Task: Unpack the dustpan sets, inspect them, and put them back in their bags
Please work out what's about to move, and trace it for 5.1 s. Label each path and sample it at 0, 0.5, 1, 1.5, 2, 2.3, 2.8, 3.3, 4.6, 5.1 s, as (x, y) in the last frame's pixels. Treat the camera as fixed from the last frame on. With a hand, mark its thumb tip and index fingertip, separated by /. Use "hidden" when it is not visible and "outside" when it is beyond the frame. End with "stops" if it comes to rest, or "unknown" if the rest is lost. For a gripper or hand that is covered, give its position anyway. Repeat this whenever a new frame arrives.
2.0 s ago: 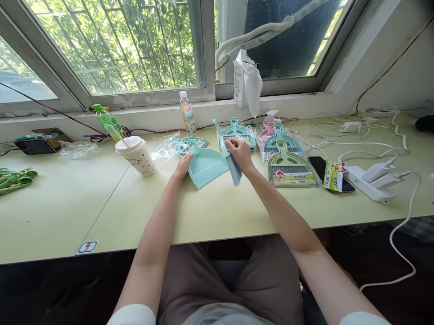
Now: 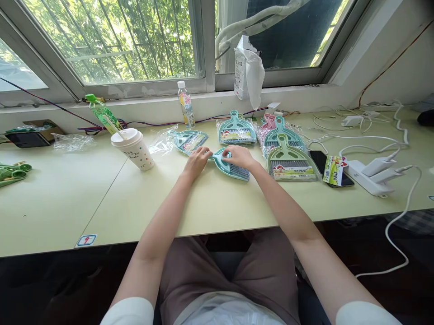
light blue dustpan: (229, 166) (230, 169) (230, 169) (229, 170) (220, 154) (217, 150) (219, 153) (218, 153) (216, 148) (216, 148)
light blue hand brush: (233, 166) (233, 169) (232, 170) (232, 171) (221, 159) (218, 154) (219, 156) (218, 157) (216, 148) (215, 148)
yellow-green paper label: (334, 171) (334, 171) (334, 171) (334, 171) (334, 171) (313, 169) (279, 167) (239, 164) (225, 152) (225, 152)
left hand: (205, 158)/(213, 155) (208, 160)/(215, 158) (205, 161)/(215, 160) (206, 161)/(215, 159) (217, 156)/(215, 148) (213, 154)/(211, 146) (214, 155)/(213, 147) (213, 151)/(213, 147) (212, 152)/(210, 145) (179, 148)/(174, 138)
right hand: (223, 159)/(224, 157) (221, 161)/(221, 160) (221, 163)/(222, 161) (220, 163)/(222, 161) (225, 141)/(226, 131) (321, 137)/(332, 133) unknown

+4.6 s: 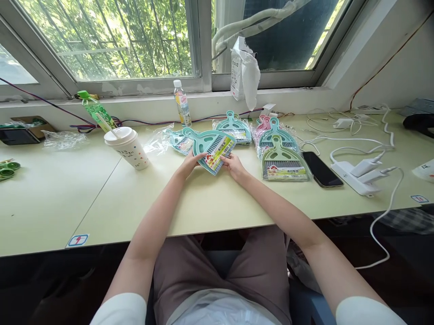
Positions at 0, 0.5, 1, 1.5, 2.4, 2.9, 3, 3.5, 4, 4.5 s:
light blue dustpan: (212, 148) (211, 149) (211, 150) (220, 145) (221, 144) (219, 146) (218, 147) (218, 148) (212, 151) (210, 153)
light blue hand brush: (211, 148) (210, 149) (210, 150) (219, 145) (220, 144) (218, 146) (217, 147) (217, 148) (212, 151) (209, 153)
yellow-green paper label: (220, 153) (220, 152) (219, 153) (228, 149) (230, 148) (227, 149) (226, 150) (225, 151) (220, 153) (217, 155)
clear plastic bag: (158, 140) (158, 140) (158, 139) (176, 133) (176, 134) (183, 148) (183, 148) (175, 141) (178, 133) (186, 138)
left hand: (207, 152)/(205, 145) (174, 148)/(169, 138) (166, 154)/(165, 144) (165, 150)/(174, 151) (175, 152)/(184, 153) (167, 152)/(175, 152) (168, 150)/(177, 150) (185, 155)/(191, 153) (180, 146)/(183, 143) (194, 147)/(198, 144)
right hand: (217, 156)/(220, 154) (218, 156)/(220, 153) (218, 157)/(220, 154) (226, 150)/(228, 147) (228, 151)/(230, 148) (226, 153)/(228, 150) (226, 154)/(227, 151) (225, 154)/(227, 151) (222, 157)/(222, 154) (217, 158)/(218, 154)

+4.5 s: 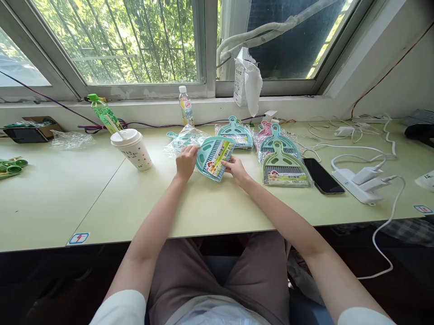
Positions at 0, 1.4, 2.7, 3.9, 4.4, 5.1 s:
light blue dustpan: (212, 156) (220, 143) (223, 143) (220, 144) (208, 145) (207, 149)
light blue hand brush: (212, 156) (220, 144) (223, 143) (220, 145) (208, 146) (207, 150)
yellow-green paper label: (219, 158) (227, 152) (229, 152) (226, 153) (213, 151) (209, 155)
clear plastic bag: (189, 141) (217, 137) (218, 142) (220, 147) (211, 154) (208, 152)
left hand: (196, 150)/(201, 148) (220, 155)/(217, 149) (219, 154)/(219, 152) (221, 159)/(216, 153) (203, 154)/(202, 149) (198, 156)/(201, 154)
right hand: (219, 161)/(220, 158) (225, 153)/(228, 152) (228, 154)/(231, 152) (226, 155)/(228, 154) (234, 153)/(230, 152) (229, 154)/(223, 150)

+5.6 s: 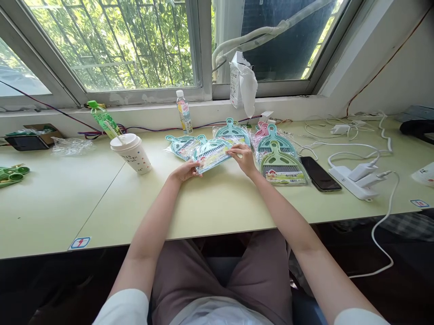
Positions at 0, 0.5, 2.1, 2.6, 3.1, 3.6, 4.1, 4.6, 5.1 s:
light blue dustpan: (212, 153) (214, 152) (225, 143) hidden hidden (230, 133) (231, 126) (226, 135) (230, 137)
light blue hand brush: (212, 153) (214, 153) (225, 145) hidden hidden (230, 134) (231, 127) (226, 136) (230, 137)
yellow-green paper label: (215, 158) (217, 160) (223, 152) hidden hidden (227, 142) (228, 132) (223, 138) (228, 141)
clear plastic bag: (212, 155) (215, 156) (225, 146) hidden hidden (229, 136) (230, 127) (226, 137) (230, 139)
left hand: (203, 165)/(201, 163) (206, 169)/(208, 162) (202, 156)/(204, 153) (194, 159)/(199, 157) (194, 159)/(199, 159) (205, 158)/(206, 146) unknown
right hand: (229, 151)/(225, 152) (228, 153)/(231, 143) (233, 154)/(238, 152) unknown

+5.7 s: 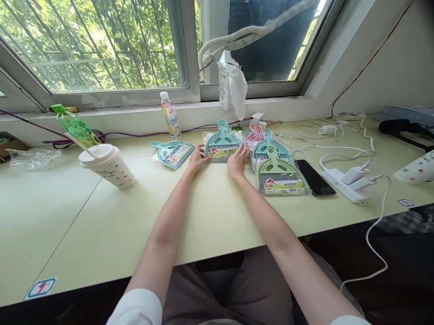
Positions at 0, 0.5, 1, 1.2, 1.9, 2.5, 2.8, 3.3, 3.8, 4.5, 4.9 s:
yellow-green paper label: (221, 153) (231, 158) stops
light blue dustpan: (174, 153) (174, 153) (169, 158) (167, 155) (190, 159) (193, 157) (188, 160) (190, 157) (196, 160) (196, 168) (200, 173)
light blue hand brush: (174, 153) (174, 153) (170, 158) (167, 155) (191, 159) (194, 158) (189, 161) (191, 159) (197, 162) (197, 168) (201, 173)
yellow-green paper label: (179, 155) (179, 155) (175, 160) (172, 155) (199, 167) (198, 163) (192, 167) (197, 164) (201, 164) (203, 169) (207, 174)
clear plastic bag: (173, 155) (173, 155) (168, 159) (166, 156) (190, 162) (193, 160) (187, 163) (190, 162) (195, 165) (191, 172) (191, 177)
left hand: (211, 158)/(205, 146) (192, 158)/(188, 145) (169, 170)/(172, 173) (166, 163)/(171, 163) (196, 183)/(198, 171) (182, 161)/(186, 161) (184, 166)/(183, 162) (186, 168)/(186, 162) (181, 161)/(190, 163) (159, 155)/(166, 157) (182, 164)/(180, 166)
right hand: (234, 155)/(241, 143) (217, 161)/(214, 150) (216, 160)/(210, 149) (199, 160)/(200, 154) (206, 163)/(210, 154) (206, 164)/(211, 152) (206, 166)/(195, 163) (207, 157)/(208, 163) (206, 160)/(211, 151) (207, 165)/(209, 158) (209, 167)/(208, 160)

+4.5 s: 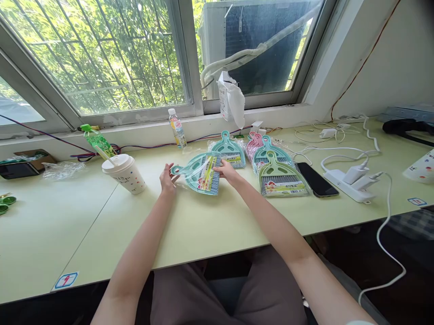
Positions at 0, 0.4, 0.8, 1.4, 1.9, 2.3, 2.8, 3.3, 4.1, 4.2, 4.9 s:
light blue dustpan: (201, 173) (205, 178) (209, 168) (216, 161) (213, 162) (202, 169) (195, 171) (196, 171) (211, 183) (212, 184) (194, 197)
light blue hand brush: (202, 173) (205, 178) (210, 168) (217, 162) (213, 163) (202, 170) (196, 171) (197, 172) (208, 187) (209, 186) (231, 191)
yellow-green paper label: (207, 173) (211, 178) (214, 168) (220, 162) (216, 163) (209, 170) (208, 172) (265, 157) (305, 185) stops
clear plastic bag: (196, 175) (197, 179) (192, 173) (166, 161) (156, 162) stops
left hand: (168, 163)/(174, 164) (188, 170)/(187, 172) (177, 163)/(181, 167) (177, 167)/(174, 164) (180, 164)/(171, 159) (195, 169)/(194, 168) (181, 164)/(184, 166) (182, 165)/(186, 167) (198, 169)/(200, 178) (199, 169)/(202, 178) (188, 176)/(185, 183)
right hand: (211, 170)/(212, 164) (213, 172)/(212, 165) (219, 163)/(219, 157) (228, 160)/(229, 153) (223, 162)/(225, 155) (215, 166)/(215, 161) (214, 168)/(212, 172) (254, 144)/(250, 145) (203, 173)/(207, 174) (204, 173)/(208, 174) (225, 179)/(229, 181)

